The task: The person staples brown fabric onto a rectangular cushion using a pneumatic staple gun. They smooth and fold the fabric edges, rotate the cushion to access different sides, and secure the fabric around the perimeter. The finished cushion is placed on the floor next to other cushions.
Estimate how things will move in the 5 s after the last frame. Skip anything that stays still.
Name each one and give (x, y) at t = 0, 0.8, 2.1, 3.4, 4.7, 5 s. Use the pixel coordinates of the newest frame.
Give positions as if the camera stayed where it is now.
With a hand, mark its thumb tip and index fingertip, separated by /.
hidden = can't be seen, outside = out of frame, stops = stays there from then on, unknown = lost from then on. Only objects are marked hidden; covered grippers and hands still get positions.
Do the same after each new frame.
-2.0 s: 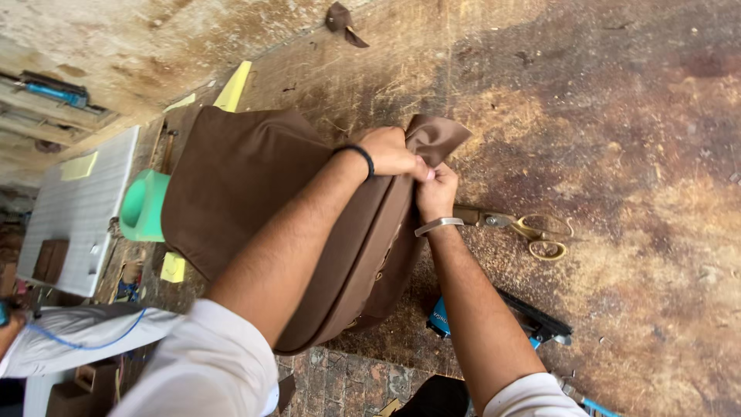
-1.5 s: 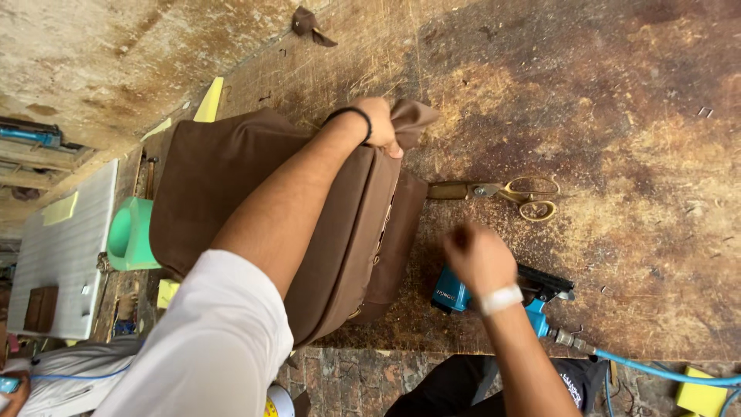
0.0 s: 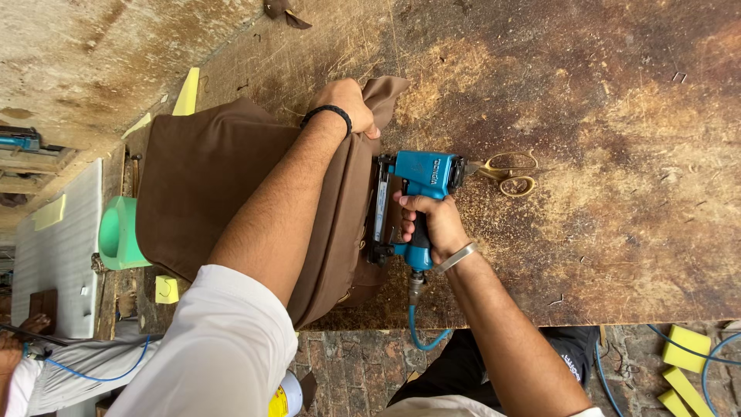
brown fabric-covered cushion: (261, 208) (264, 182) stops
blue pneumatic staple gun: (415, 203) (376, 221) (108, 293) (108, 280) outside outside
left hand: (377, 136)/(355, 110) (339, 275)/(299, 231) (113, 339)/(128, 335) (48, 260)/(54, 249) outside (348, 244)/(357, 229)
right hand: (401, 200)/(397, 197) (393, 230)/(372, 212) (112, 296)/(116, 284) (104, 288)/(110, 268) outside (396, 413)/(417, 413)

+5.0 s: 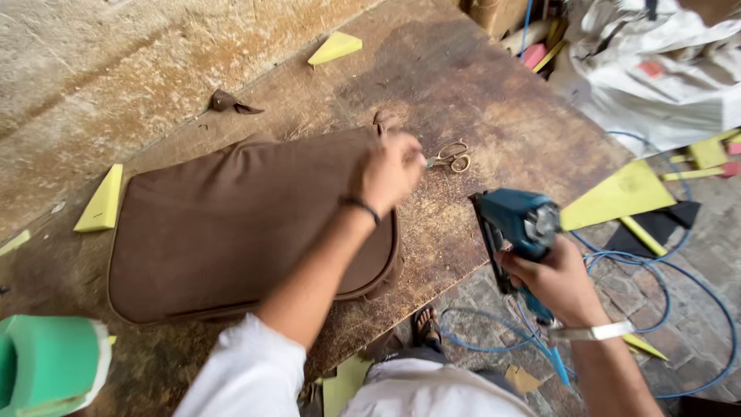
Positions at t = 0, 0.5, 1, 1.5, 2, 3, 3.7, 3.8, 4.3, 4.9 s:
brown fabric-covered cushion: (255, 226) (256, 239) (257, 250) (257, 248) (261, 246) (263, 241) (247, 281) (243, 296) (258, 303) (249, 310)
blue pneumatic staple gun: (518, 237) (460, 180) (424, 164) (423, 170) (429, 185) (463, 196) (477, 182) stops
left hand: (418, 158)/(415, 154) (376, 144)/(358, 131) (361, 140)/(344, 135) (363, 135)/(346, 131) (365, 134)/(350, 129) (369, 121)/(355, 125) (407, 248)/(399, 232) (403, 269)/(393, 255) (402, 264)/(393, 266) (387, 235)/(325, 219)
right hand: (497, 255)/(507, 252) (453, 184)/(461, 188) (420, 169)/(411, 169) (417, 174)/(409, 177) (423, 192)/(415, 195) (467, 210)/(451, 194) (465, 207)/(442, 190) (451, 218)/(421, 203) (401, 228)/(400, 233) (331, 223)/(332, 227)

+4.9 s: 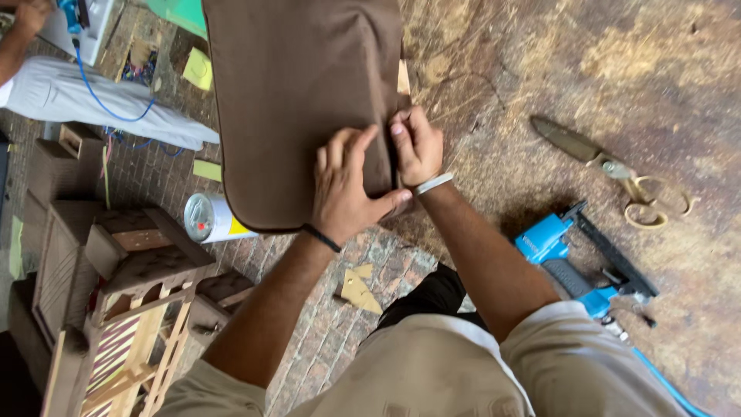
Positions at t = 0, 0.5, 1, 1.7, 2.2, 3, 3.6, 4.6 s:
brown fabric-covered cushion: (307, 104) (306, 88) (308, 100) (308, 101) (310, 99) (299, 85) (302, 77) (301, 99)
blue pneumatic staple gun: (579, 264) (579, 264) (579, 247) (470, 218) (468, 206) (459, 228) (453, 219) (514, 228)
large brass-handled scissors: (614, 170) (614, 170) (614, 170) (614, 170) (614, 170) (614, 170) (614, 170) (622, 158)
left hand: (411, 201)/(380, 123) (405, 151)/(389, 81) (397, 153)/(385, 84) (386, 152)/(377, 87) (390, 151)/(372, 85) (404, 133)/(404, 123) (403, 123)/(403, 119) (385, 168)/(386, 162)
right hand: (398, 125)/(399, 127) (404, 90)/(406, 96) (542, 275)/(575, 240) (457, 220)/(458, 222) (452, 203)/(453, 208) (452, 219)/(455, 224) (446, 209)/(444, 216) (662, 200)/(675, 168)

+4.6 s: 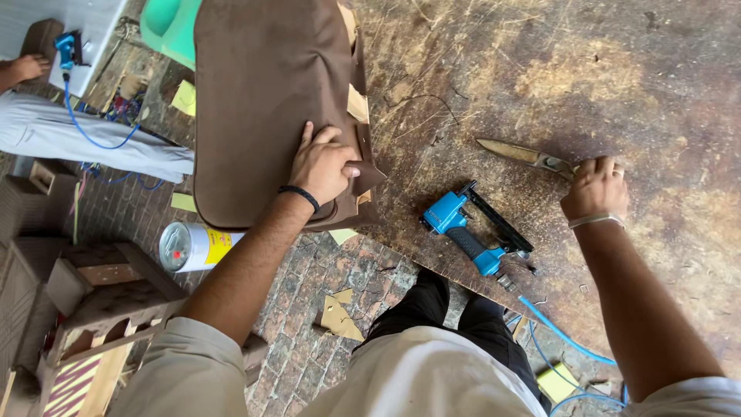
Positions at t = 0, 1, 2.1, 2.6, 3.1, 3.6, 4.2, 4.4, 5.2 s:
brown fabric-covered cushion: (278, 110) (246, 112) (254, 112) (237, 115) (245, 105) (247, 113) stops
large brass-handled scissors: (553, 163) (330, 142) (324, 215) (146, 284) (126, 262) (164, 252) (338, 244) (436, 209) (484, 177)
square brown fabric scrap: hidden hidden hidden (268, 155) (274, 148) (242, 130) (248, 113) (239, 111) (373, 199)
left hand: (352, 169)/(353, 165) (227, 172)/(220, 173) (232, 186)/(234, 158) (232, 182)/(217, 148) (233, 176)/(232, 144) (206, 153)/(209, 134) (216, 139)/(213, 126) (218, 138)/(221, 128) (261, 204)/(255, 196)
right hand: (586, 194)/(592, 168) (370, 168)/(391, 127) (347, 253)/(371, 253) (201, 315)/(184, 305) (179, 264)/(179, 276) (205, 258)/(209, 276) (342, 259)/(343, 284) (435, 221)/(438, 240) (287, 146)/(284, 129)

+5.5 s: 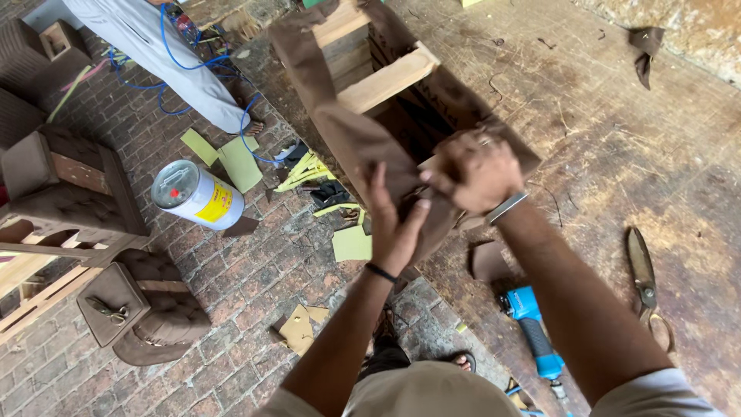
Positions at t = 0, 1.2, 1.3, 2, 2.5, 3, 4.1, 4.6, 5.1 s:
brown fabric-covered cushion: (388, 116) (535, 171) (532, 175) (529, 166) (532, 169) (534, 168) (534, 209) (543, 179) (542, 175)
left hand: (424, 200)/(379, 159) (417, 131)/(423, 114) (459, 206)/(466, 154) (475, 203)/(487, 197) (477, 222)/(480, 221) (477, 215)/(477, 217) (493, 71)/(496, 67) (451, 227)/(474, 169) (463, 161)/(465, 144)
right hand: (429, 167)/(446, 145) (393, 247)/(415, 208) (398, 246)/(411, 222) (541, 235)/(535, 215) (504, 232)/(515, 232) (483, 239)/(509, 219) (500, 251)/(500, 244) (503, 235)/(506, 216) (497, 222)/(500, 231)

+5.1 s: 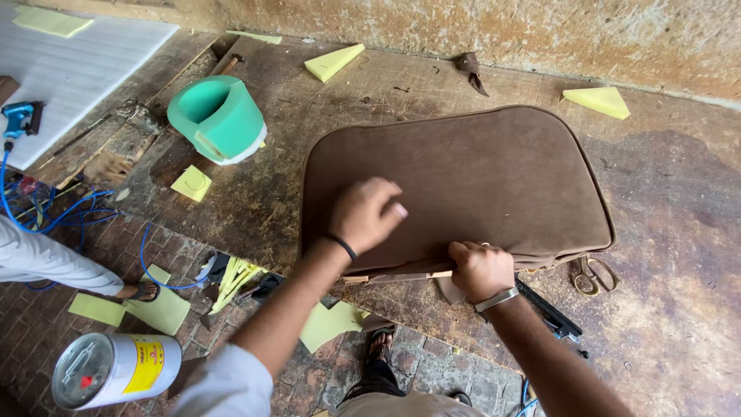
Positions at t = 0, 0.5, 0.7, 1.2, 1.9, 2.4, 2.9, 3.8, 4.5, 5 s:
brown fabric-covered cushion: (457, 191) (459, 197) (458, 196) (460, 206) (456, 188) (465, 195) (459, 192) stops
blue pneumatic staple gun: (546, 313) (546, 313) (546, 313) (546, 313) (546, 313) (546, 313) (546, 313) (501, 335) (479, 312) (476, 311)
left hand: (398, 213)/(391, 198) (374, 127)/(370, 127) (373, 123)/(367, 126) (439, 122)/(430, 128) (479, 222)/(487, 185) (458, 274)/(475, 240) (446, 268)/(467, 218) (450, 266)/(469, 215) (423, 244)/(470, 213) (431, 258)/(463, 212)
right hand: (450, 250)/(457, 256) (458, 255)/(457, 255) (459, 260)/(459, 259) (457, 273)/(460, 274) (451, 274)/(456, 267) (458, 281)/(461, 283) (452, 278)/(452, 276) (502, 352)/(494, 307) (479, 323)/(474, 296) (482, 323)/(474, 290)

